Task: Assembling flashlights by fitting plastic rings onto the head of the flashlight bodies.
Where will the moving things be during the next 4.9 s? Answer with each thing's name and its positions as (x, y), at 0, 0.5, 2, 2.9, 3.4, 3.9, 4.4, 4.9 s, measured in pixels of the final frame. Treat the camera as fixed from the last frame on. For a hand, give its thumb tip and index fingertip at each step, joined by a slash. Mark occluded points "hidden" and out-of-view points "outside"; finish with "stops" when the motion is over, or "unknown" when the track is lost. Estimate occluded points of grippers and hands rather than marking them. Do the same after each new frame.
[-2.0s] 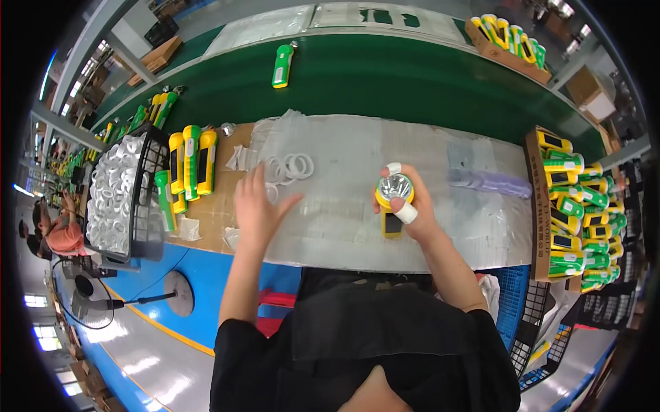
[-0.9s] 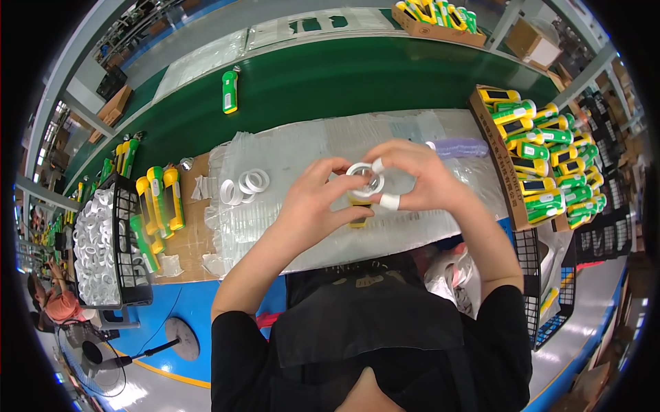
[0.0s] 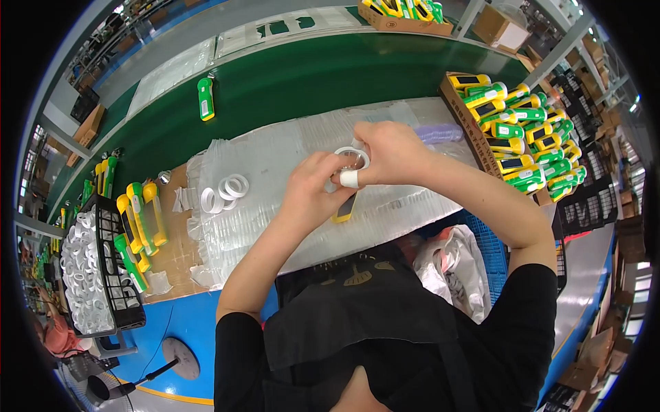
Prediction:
yellow and green flashlight: (345, 196) (340, 188) (513, 149) stops
yellow and green flashlight: (206, 99) (206, 99) (277, 93) (377, 226) (405, 206) (364, 214) (328, 185) (336, 179)
white plastic ring: (236, 185) (236, 185) (236, 185) (236, 185) (236, 185) (236, 185) (269, 172) (318, 154)
left hand: (353, 187)/(351, 164) (343, 180)/(337, 165) (268, 108)/(265, 96) (386, 218)/(392, 187) (379, 156)/(373, 131) (341, 200)/(355, 177) (268, 182)/(256, 153) (323, 181)/(318, 166)
right hand: (351, 182)/(369, 150) (318, 214)/(333, 179) (340, 116)/(336, 110) (357, 211)/(353, 187) (399, 182)/(387, 171) (349, 203)/(336, 185) (317, 178)/(312, 159) (321, 173)/(319, 147)

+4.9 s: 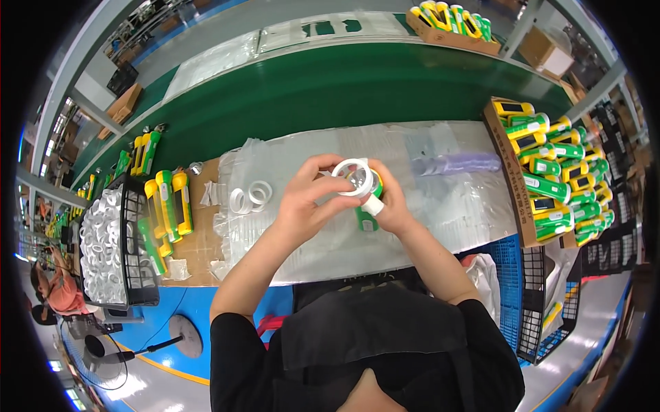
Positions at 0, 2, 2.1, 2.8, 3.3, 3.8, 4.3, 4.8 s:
yellow and green flashlight: (367, 203) (381, 207) (381, 208) (374, 207) (354, 237) (402, 230) (540, 153) hidden
white plastic ring: (353, 177) (390, 179) (391, 179) (378, 174) (348, 206) (405, 194) hidden hidden
left hand: (354, 204)/(351, 189) (391, 200)/(388, 180) (391, 200)/(387, 180) (379, 198)/(374, 180) (351, 198)/(342, 196) (406, 185)/(412, 183) (284, 145)/(271, 124) (178, 197)/(159, 190)
right hand: (353, 194)/(355, 166) (393, 194)/(414, 165) (391, 202)/(406, 167) (372, 202)/(384, 166) (340, 245)/(341, 248) (386, 227)/(379, 233) (545, 160)/(541, 159) (474, 129)/(472, 119)

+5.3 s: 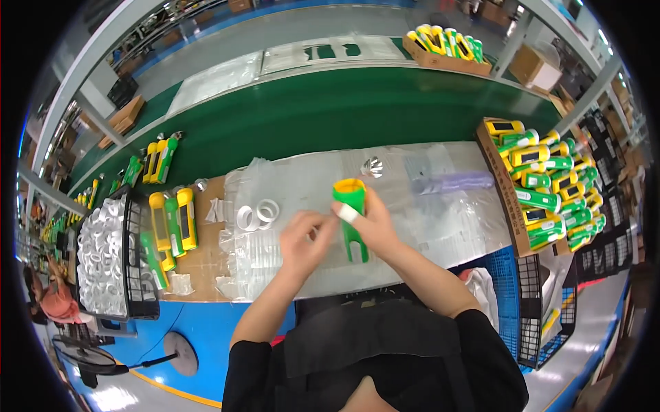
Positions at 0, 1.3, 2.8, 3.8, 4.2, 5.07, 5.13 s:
yellow and green flashlight: (353, 218) (445, 246) (354, 249) (371, 239) (376, 241) (374, 233) (367, 235)
white plastic ring: (267, 211) (267, 211) (267, 211) (368, 211) (379, 208) (365, 203) (351, 209)
short stack of clear lenses: hidden (423, 190) (392, 206) stops
left hand: (331, 219)/(319, 197) (422, 206)/(418, 180) (341, 235)/(342, 211) (364, 243)/(366, 214) (378, 233)/(379, 210) (363, 221)/(360, 204) (357, 218)/(351, 207)
right hand: (335, 206)/(341, 185) (443, 231)/(426, 218) (352, 236)/(341, 214) (379, 228)/(376, 195) (399, 222)/(384, 205) (356, 235)/(365, 210) (343, 244)/(354, 223)

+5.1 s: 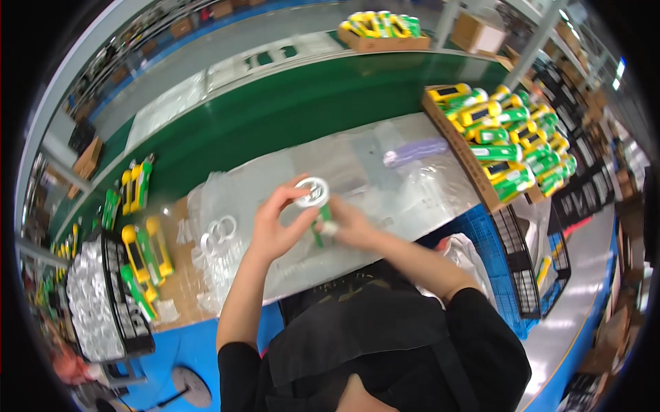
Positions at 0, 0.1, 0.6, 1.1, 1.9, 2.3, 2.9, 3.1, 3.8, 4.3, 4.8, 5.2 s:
yellow and green flashlight: (321, 216) (313, 221) (390, 183) (485, 118) hidden hidden hidden hidden hidden hidden hidden hidden
yellow and green flashlight: (159, 245) (159, 245) (156, 251) (153, 257) (271, 213) (346, 259) (358, 240) (358, 240) (318, 254) (298, 214) (305, 211) (309, 212)
white plastic ring: (311, 193) (300, 202) (386, 145) hidden hidden hidden hidden hidden hidden hidden hidden hidden
white plastic ring: (227, 227) (227, 227) (227, 227) (227, 227) (227, 227) (227, 227) (227, 227) (227, 227) (227, 227) (240, 210) (279, 191) (298, 188)
left hand: (312, 209)/(304, 193) (306, 207)/(297, 199) (337, 157)/(338, 135) (173, 237)/(149, 229) (268, 233)/(251, 215) (305, 182)/(331, 184) (324, 208)/(314, 186) (323, 211)/(313, 188) (297, 235)/(302, 215) (247, 225)/(239, 218) (296, 218)/(287, 197) (305, 220)/(300, 194)
right hand: (312, 226)/(316, 200) (303, 238)/(310, 216) (389, 186)/(382, 188) (478, 117)/(486, 113) (251, 200)/(256, 182) (327, 259)/(320, 242) (346, 220)/(338, 209) (347, 222)/(337, 212) (301, 236)/(290, 223) (290, 218)/(286, 191) (292, 211)/(285, 184) (313, 205)/(299, 175)

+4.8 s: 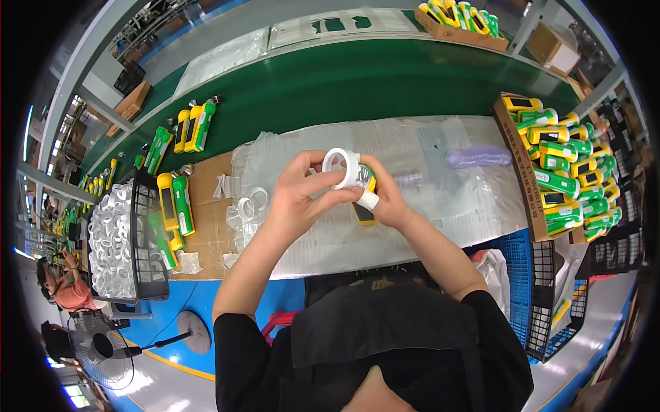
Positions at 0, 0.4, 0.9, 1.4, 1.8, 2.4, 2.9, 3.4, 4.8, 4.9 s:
yellow and green flashlight: (363, 196) (369, 199) (375, 200) (377, 201) (374, 200) (374, 202) (375, 204) (372, 204) (570, 183) hidden
white plastic ring: (340, 169) (362, 171) (382, 175) (385, 175) (378, 168) (375, 171) (381, 173) (376, 172) hidden hidden
left hand: (352, 201)/(348, 177) (360, 205)/(363, 177) (384, 197)/(379, 177) (387, 194)/(383, 173) (383, 192)/(379, 173) (382, 190)/(376, 171) (384, 193)/(378, 172) (382, 191)/(377, 172) (260, 112)/(241, 95) (235, 133)/(213, 119)
right hand: (348, 191)/(346, 160) (372, 191)/(365, 157) (403, 181)/(392, 168) (388, 196)/(394, 165) (378, 187)/(393, 157) (377, 190)/(388, 157) (376, 200)/(389, 158) (371, 188)/(389, 156) (560, 194)/(565, 193) (547, 167)/(552, 162)

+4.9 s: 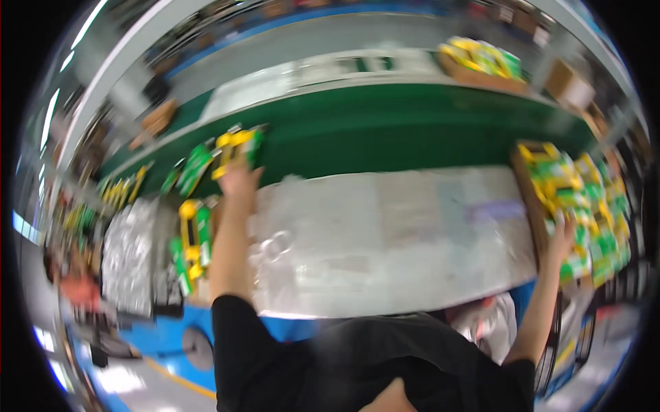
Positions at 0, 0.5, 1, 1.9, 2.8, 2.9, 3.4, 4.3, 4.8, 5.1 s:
yellow and green flashlight: (251, 150) (267, 153) (405, 290) (432, 304) (428, 298) (424, 298) (343, 306) (349, 285) (359, 287) (368, 289)
white plastic ring: (280, 242) (280, 242) (280, 242) (280, 242) (280, 242) (280, 242) (280, 242) (352, 208) (372, 199) (350, 232)
left hand: (260, 170)/(240, 154) (279, 160)/(273, 159) (373, 218)/(381, 207) (397, 269)/(407, 258) (395, 281)/(409, 259) (393, 283)/(407, 260) (353, 273)/(365, 258) (354, 229)/(343, 215) (371, 226)/(360, 214) (358, 258)/(350, 237)
right hand: (558, 212)/(564, 207) (385, 194)/(378, 187) (397, 258)/(390, 240) (398, 280)/(391, 259) (398, 280)/(392, 263) (394, 282)/(388, 265) (354, 279)/(343, 258) (343, 255)/(344, 227) (340, 260)/(341, 231) (346, 249)/(347, 222)

